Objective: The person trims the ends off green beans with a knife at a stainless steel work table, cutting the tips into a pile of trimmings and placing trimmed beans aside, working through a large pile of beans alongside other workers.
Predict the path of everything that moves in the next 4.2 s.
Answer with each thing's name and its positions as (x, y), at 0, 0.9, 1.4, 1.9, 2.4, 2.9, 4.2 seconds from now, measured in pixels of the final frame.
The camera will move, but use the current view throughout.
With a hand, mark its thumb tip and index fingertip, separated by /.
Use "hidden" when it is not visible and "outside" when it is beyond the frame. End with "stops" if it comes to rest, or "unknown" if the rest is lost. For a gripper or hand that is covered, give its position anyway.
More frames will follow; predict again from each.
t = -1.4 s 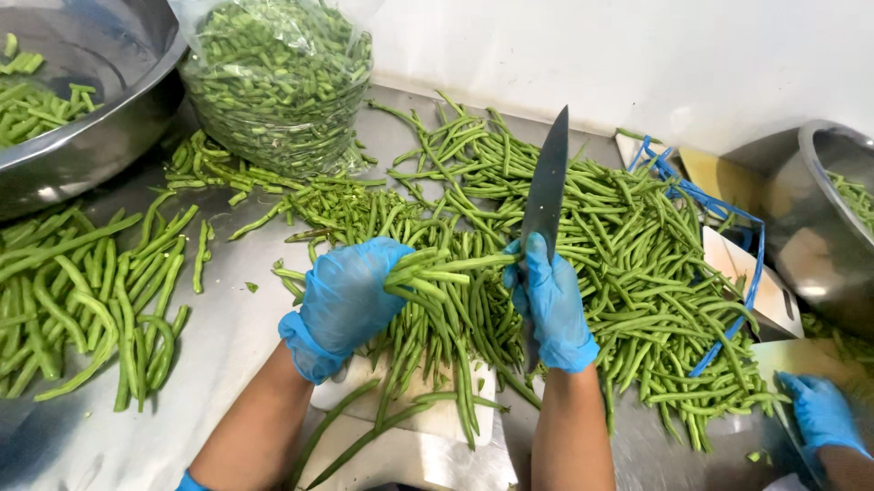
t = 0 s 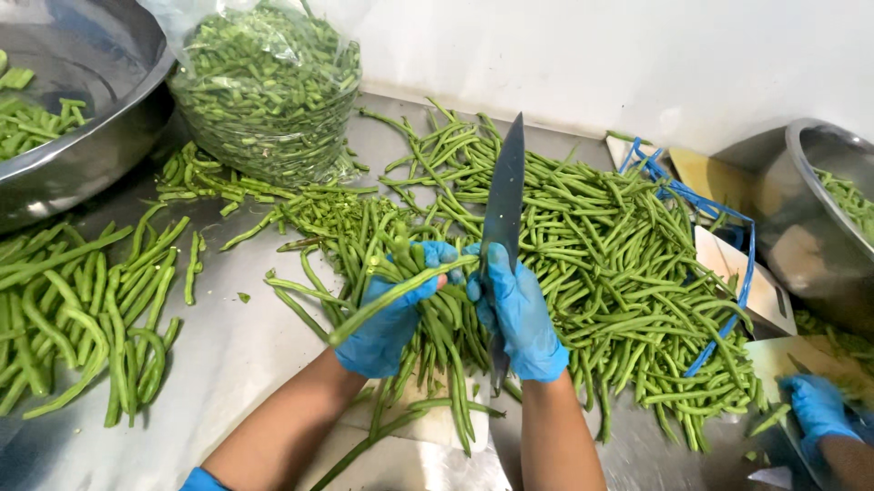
large kitchen knife: (501, 235) (608, 211) (592, 223) (568, 225) (456, 241) (516, 228) (487, 230)
bunch of green beans: (399, 280) (326, 281) hidden hidden hidden hidden hidden
small bunch of green beans: hidden hidden hidden hidden (430, 289) (400, 230) (433, 263)
left hand: (440, 283)/(449, 259) (340, 301)/(345, 258) (214, 309)/(183, 263) (368, 293)/(354, 286) (420, 309)/(412, 302) (423, 250)/(417, 241) (439, 279)/(433, 262)
right hand: (497, 247)/(471, 270) (598, 226)/(569, 245) (585, 240)/(569, 248) (564, 251)/(547, 242) (466, 276)/(455, 267) (509, 248)/(481, 253) (485, 253)/(473, 269)

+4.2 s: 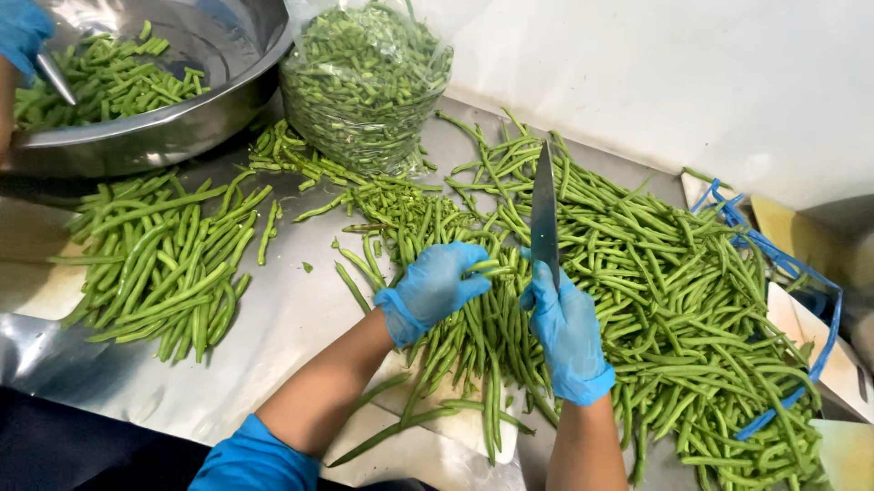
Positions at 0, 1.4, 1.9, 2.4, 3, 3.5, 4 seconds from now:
large kitchen knife: (545, 245) (540, 246) (557, 242) (576, 242) (584, 256) (540, 251) (499, 264)
small bunch of green beans: (483, 269) (441, 233) (454, 221) (473, 254) (509, 276) (423, 216) (464, 263)
left hand: (487, 285)/(484, 268) (461, 237)/(460, 229) (460, 234)/(454, 219) (460, 276)/(456, 268) (499, 293)/(501, 271) (432, 219)/(433, 204) (463, 237)/(474, 233)
right hand: (539, 268)/(523, 282) (530, 264)/(511, 280) (549, 272)/(530, 273) (569, 269)/(554, 258) (581, 258)/(545, 280) (537, 268)/(515, 284) (505, 291)/(491, 300)

